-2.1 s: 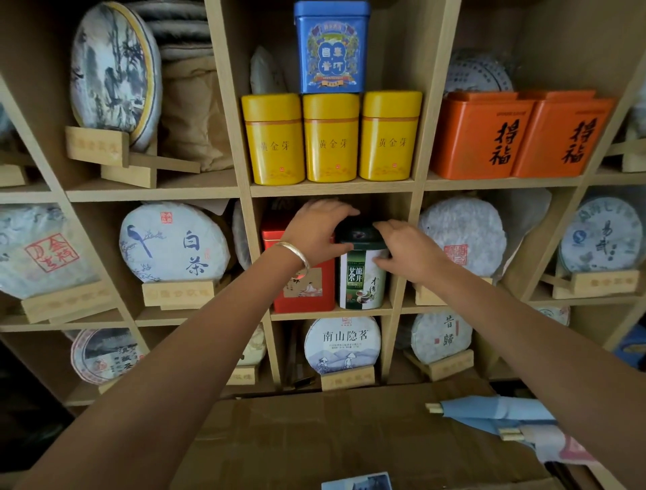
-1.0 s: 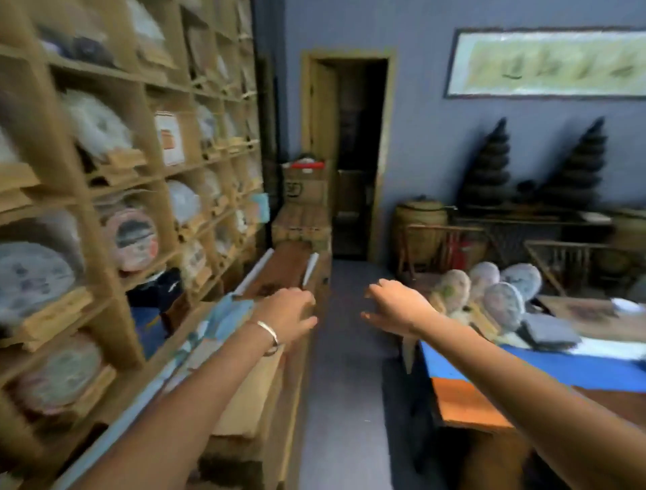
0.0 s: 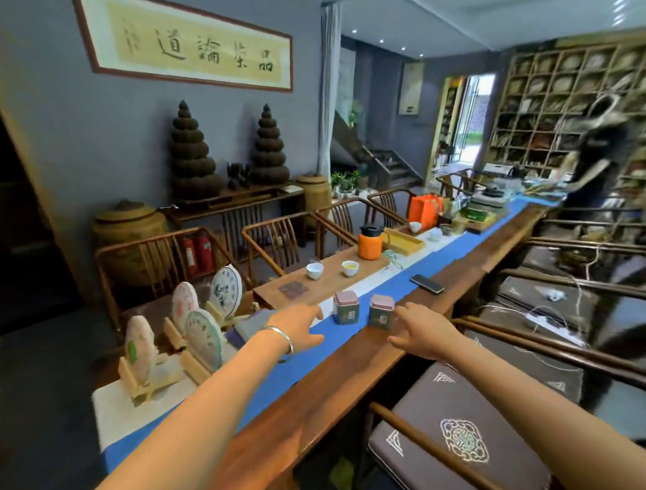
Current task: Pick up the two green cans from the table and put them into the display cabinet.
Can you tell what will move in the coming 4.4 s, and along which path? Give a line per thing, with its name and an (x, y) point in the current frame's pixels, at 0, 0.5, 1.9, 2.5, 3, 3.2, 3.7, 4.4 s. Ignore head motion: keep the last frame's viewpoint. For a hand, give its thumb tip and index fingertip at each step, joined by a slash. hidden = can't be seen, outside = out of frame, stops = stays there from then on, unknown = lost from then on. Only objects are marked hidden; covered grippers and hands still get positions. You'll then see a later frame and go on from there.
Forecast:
green tea can with pink lid: (346, 308) (346, 308) (333, 300) (171, 344) hidden hidden hidden hidden
green tea can with pink lid: (382, 312) (382, 312) (365, 289) (225, 322) outside hidden hidden hidden
left hand: (323, 333)/(321, 313) (341, 290)/(343, 276) (336, 300)/(329, 284) (174, 341)/(151, 319) unknown
right hand: (387, 337)/(394, 322) (395, 304)/(404, 286) (372, 293)/(365, 281) (235, 322)/(222, 296) outside unknown

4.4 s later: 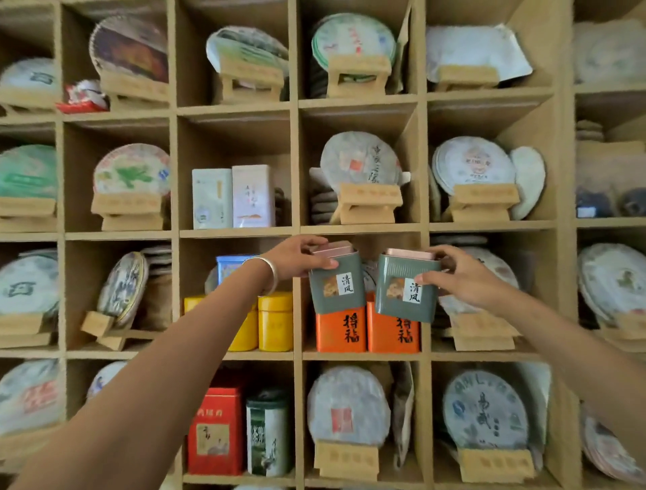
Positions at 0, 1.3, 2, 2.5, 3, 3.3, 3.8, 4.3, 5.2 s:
green tea can with pink lid: (407, 285) (390, 273) (384, 274) (384, 274) (389, 274) stops
left hand: (337, 263)/(329, 243) (340, 256)/(315, 242) (341, 258)/(319, 249) (340, 258)/(327, 238) (341, 258)/(342, 242) (340, 259)/(342, 246) (339, 260)/(343, 246) (340, 260)/(340, 238) (330, 271)/(331, 244)
right hand: (414, 280)/(417, 255) (393, 267)/(403, 242) (378, 268)/(394, 265) (373, 272)/(378, 250) (380, 272)/(377, 244) (380, 273)/(377, 247) (380, 272)/(376, 250) (381, 272)/(377, 241) (397, 268)/(393, 247)

